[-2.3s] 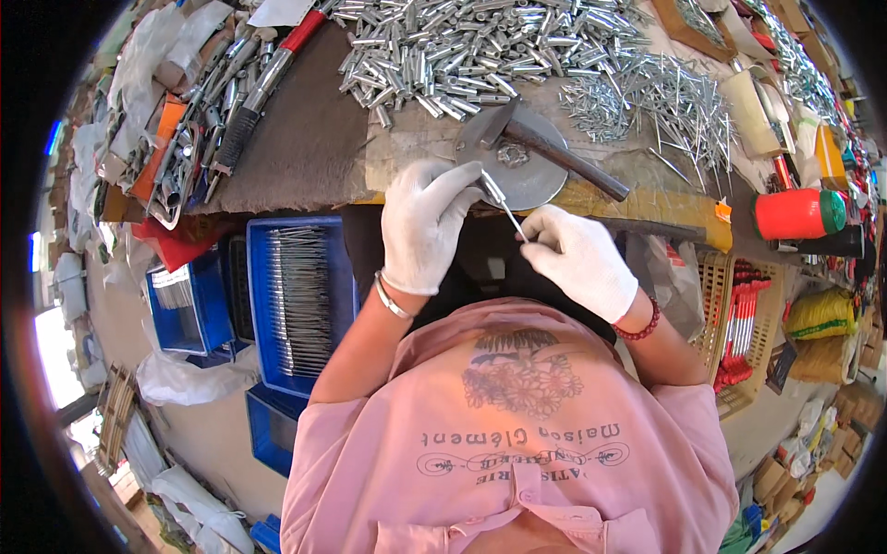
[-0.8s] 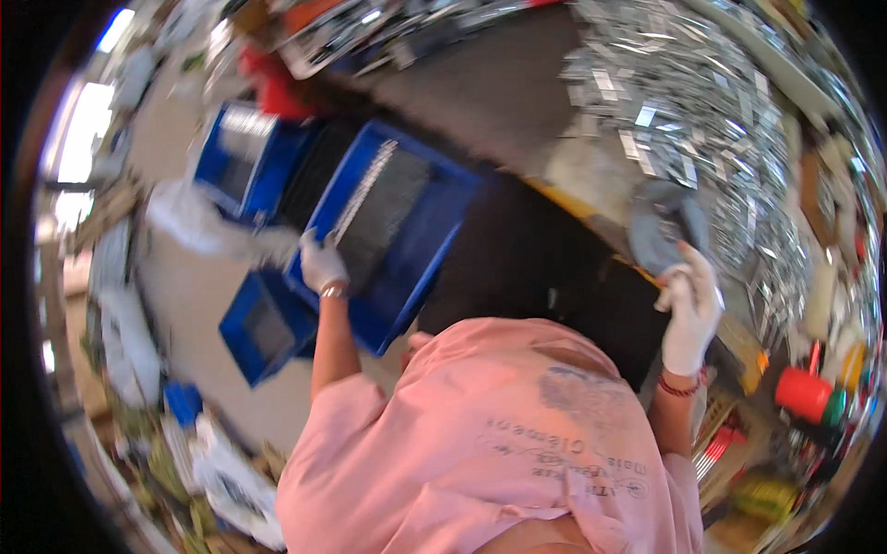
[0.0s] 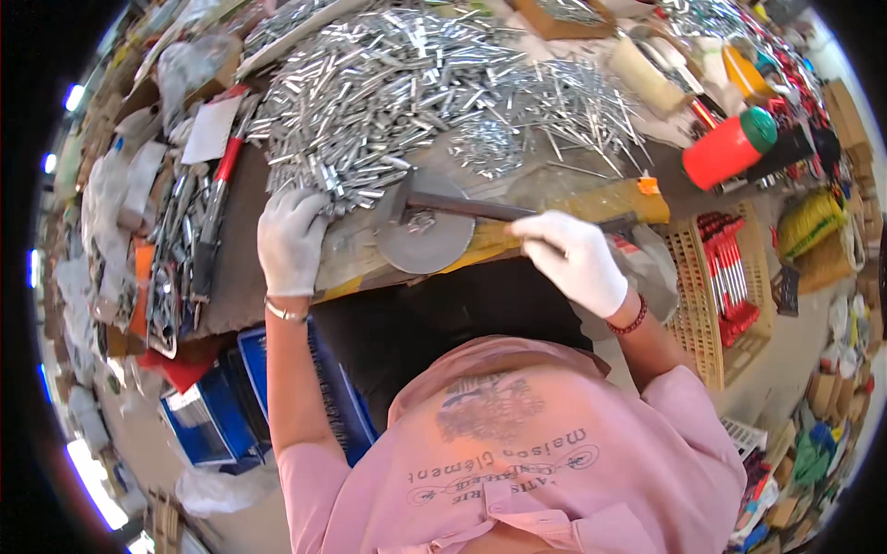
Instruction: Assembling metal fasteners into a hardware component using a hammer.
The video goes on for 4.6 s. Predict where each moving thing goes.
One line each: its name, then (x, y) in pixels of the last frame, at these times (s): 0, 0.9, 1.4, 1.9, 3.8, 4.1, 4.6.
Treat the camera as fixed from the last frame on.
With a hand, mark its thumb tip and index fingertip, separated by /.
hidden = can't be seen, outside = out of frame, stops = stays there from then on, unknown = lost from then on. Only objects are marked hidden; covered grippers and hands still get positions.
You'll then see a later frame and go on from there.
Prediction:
hammer with dark wooden handle: (455, 206) (455, 206) (455, 206) (455, 206) (461, 249) (460, 210) (457, 198)
silver metal sleeve: hidden (404, 247) (420, 249) (418, 250) (410, 253) (418, 254) (423, 247)
thin metal rod: hidden (433, 238) (439, 244) (454, 240) (460, 235) (452, 243) (448, 282)
left hand: (321, 216)/(323, 203) (406, 258)/(402, 244) (416, 259)/(411, 249) (415, 260)/(411, 253) (414, 256)/(408, 248) (413, 259)/(409, 250) (417, 276)/(397, 242)
right hand: (533, 241)/(519, 224) (459, 232)/(459, 231) (459, 237)/(458, 238) (510, 172)/(509, 169) (501, 263)/(459, 250) (487, 233)/(463, 206) (463, 308)/(459, 297)

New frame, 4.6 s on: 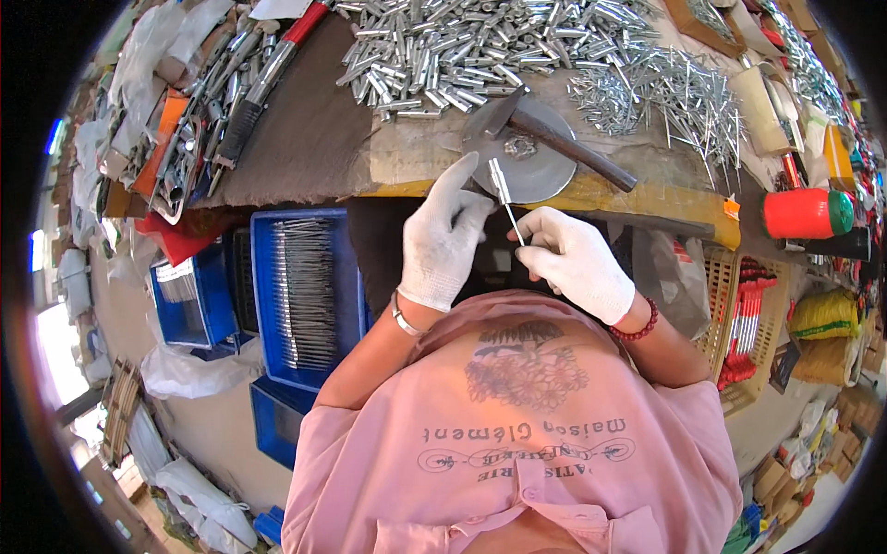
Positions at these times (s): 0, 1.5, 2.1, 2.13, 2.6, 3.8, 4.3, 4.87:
thin metal rod: hidden hidden hidden hidden hidden (515, 183) (533, 182) (535, 182)
left hand: (482, 206)/(471, 163) (270, 312)/(262, 314) (415, 125)/(416, 118) (415, 129)/(415, 121) (477, 175)/(474, 166) (476, 189)/(475, 177) (478, 190)/(477, 179) (479, 193)/(477, 185)
right hand: (522, 256)/(518, 243) (565, 184)/(547, 160) (600, 202)/(589, 186) (614, 190)/(608, 176) (616, 94)/(626, 99) (541, 183)/(540, 183) (590, 143)/(590, 139) (588, 120)/(589, 113)

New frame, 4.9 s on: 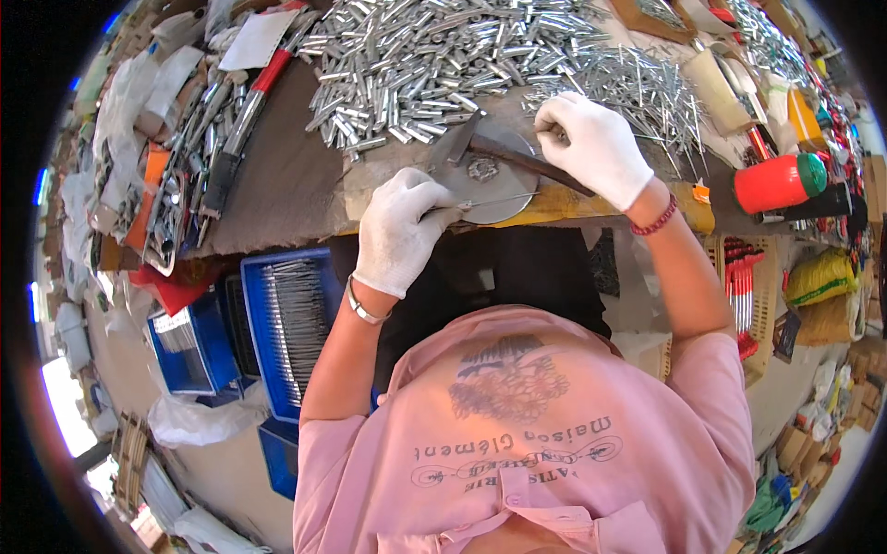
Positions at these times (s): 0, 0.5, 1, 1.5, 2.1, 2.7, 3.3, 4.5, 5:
hammer with dark wooden handle: (520, 159) (520, 159) (509, 150) (531, 176) (519, 197) (533, 149) stops
thin metal rod: (504, 198) (491, 199) (491, 200) (502, 196) (490, 196) (490, 224) (468, 251) hidden hidden
left hand: (453, 216)/(449, 208) (458, 213)/(452, 204) (456, 208)/(452, 199) (453, 205)/(449, 195) (450, 204)/(450, 190) (447, 208)/(446, 192) (451, 234)/(421, 193) (292, 370)/(287, 376) (354, 163)/(349, 149)
right hand: (548, 131)/(549, 125) (486, 200)/(486, 197) (514, 186)/(502, 160) (562, 204)/(539, 167) (551, 226)/(520, 182) (512, 239)/(516, 229) (477, 281)/(475, 273) (535, 186)/(519, 162) (528, 226)/(507, 207)

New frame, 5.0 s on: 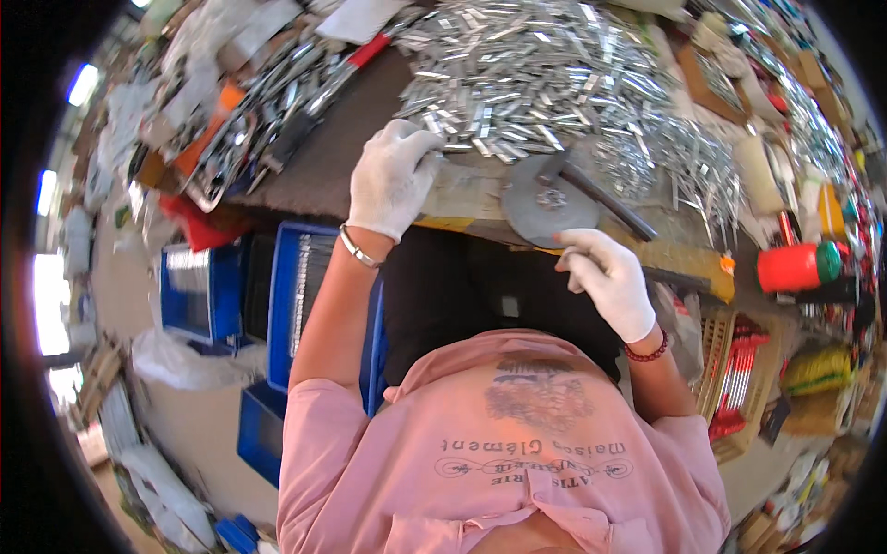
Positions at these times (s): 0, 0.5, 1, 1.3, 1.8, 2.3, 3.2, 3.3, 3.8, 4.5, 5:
silver metal sleeve: hidden (490, 189) (516, 214) (517, 217) (515, 219) (519, 223) stops
thin metal rod: hidden hidden (668, 206) (671, 205) (542, 227) (536, 227) (562, 227) stops
left hand: (424, 163)/(424, 148) (481, 190)/(479, 183) (510, 222)/(507, 211) (517, 222)/(513, 211) (512, 223)/(511, 214) (508, 229)/(511, 218) (509, 232)/(509, 226) (510, 233)/(509, 227) (509, 233)/(509, 227) (511, 228)/(512, 220) (514, 226)/(512, 219)
right hand: (571, 259)/(555, 237) (670, 188)/(679, 177) (681, 221)/(681, 199) (683, 219)/(681, 195) (565, 233)/(566, 234) (555, 229)/(550, 229) (607, 168)/(609, 169) (613, 164)/(614, 165) (601, 175)/(604, 174) (542, 218)/(539, 217) (593, 209)/(590, 187)

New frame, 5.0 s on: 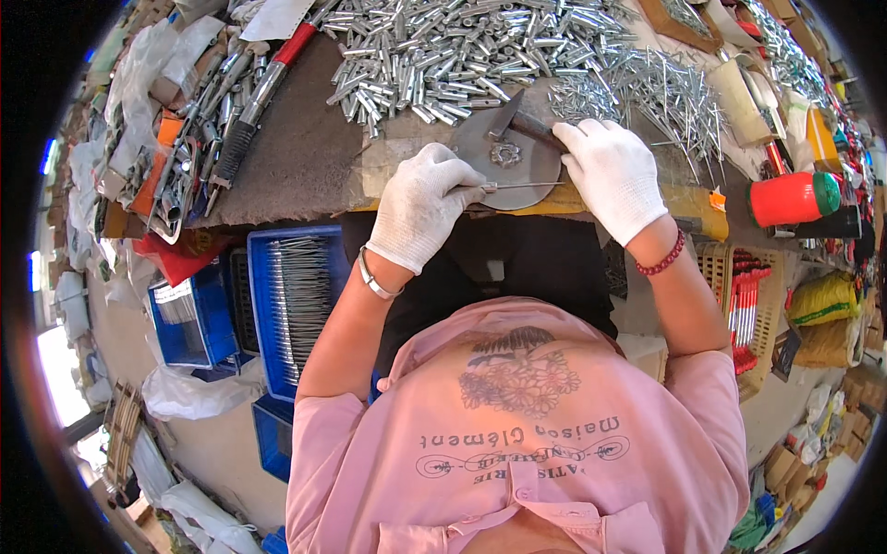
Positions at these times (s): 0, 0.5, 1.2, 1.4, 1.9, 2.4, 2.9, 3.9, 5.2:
hammer with dark wooden handle: (552, 138) (534, 190) (541, 146) stops
silver metal sleeve: (485, 187) (475, 179) (501, 185) (493, 177) (483, 190) (309, 313) hidden hidden hidden
thin metal rod: (529, 184) (530, 178) (530, 197) (519, 208) (500, 234) hidden hidden hidden hidden
thin metal rod: (613, 150) (613, 150) (613, 150) (613, 150) (613, 150) (613, 150) (613, 150) (613, 150) (513, 182)
left hand: (477, 189)/(474, 183) (476, 186)/(473, 178) (496, 195)/(490, 186) (487, 183)/(484, 165) (493, 216)/(464, 174) (324, 317)/(310, 310) (292, 359)/(293, 359) (391, 133)/(368, 114) (478, 190)/(475, 181)
right hand: (565, 158)/(557, 135) (578, 214)/(546, 181) (553, 212)/(559, 203) (536, 229)/(525, 217) (510, 262)/(502, 247) (556, 172)/(539, 144) (548, 179)/(532, 152) (580, 210)/(565, 205) (544, 185)/(543, 185)

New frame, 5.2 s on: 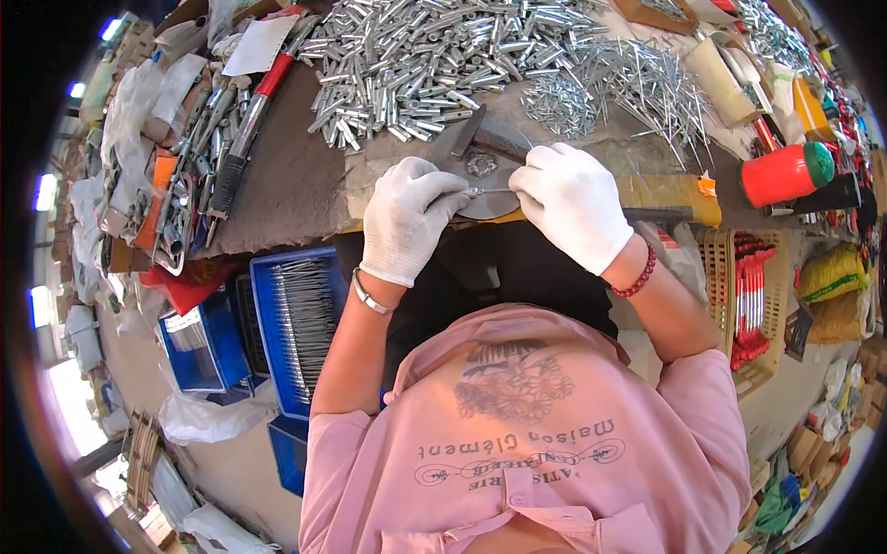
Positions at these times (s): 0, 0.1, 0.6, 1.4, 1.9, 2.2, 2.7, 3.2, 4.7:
hammer with dark wooden handle: (516, 150) (516, 150) (516, 150) (516, 150) (516, 150) (516, 150) (516, 150) (516, 150) (524, 190)
right hand: (526, 190)/(524, 190) (528, 194)/(525, 193) (516, 192)/(506, 188) (556, 124)/(560, 124) (550, 144)/(554, 141) (471, 184)/(471, 175) (462, 188)/(459, 181) (491, 182)/(471, 149) (567, 217)/(531, 189)

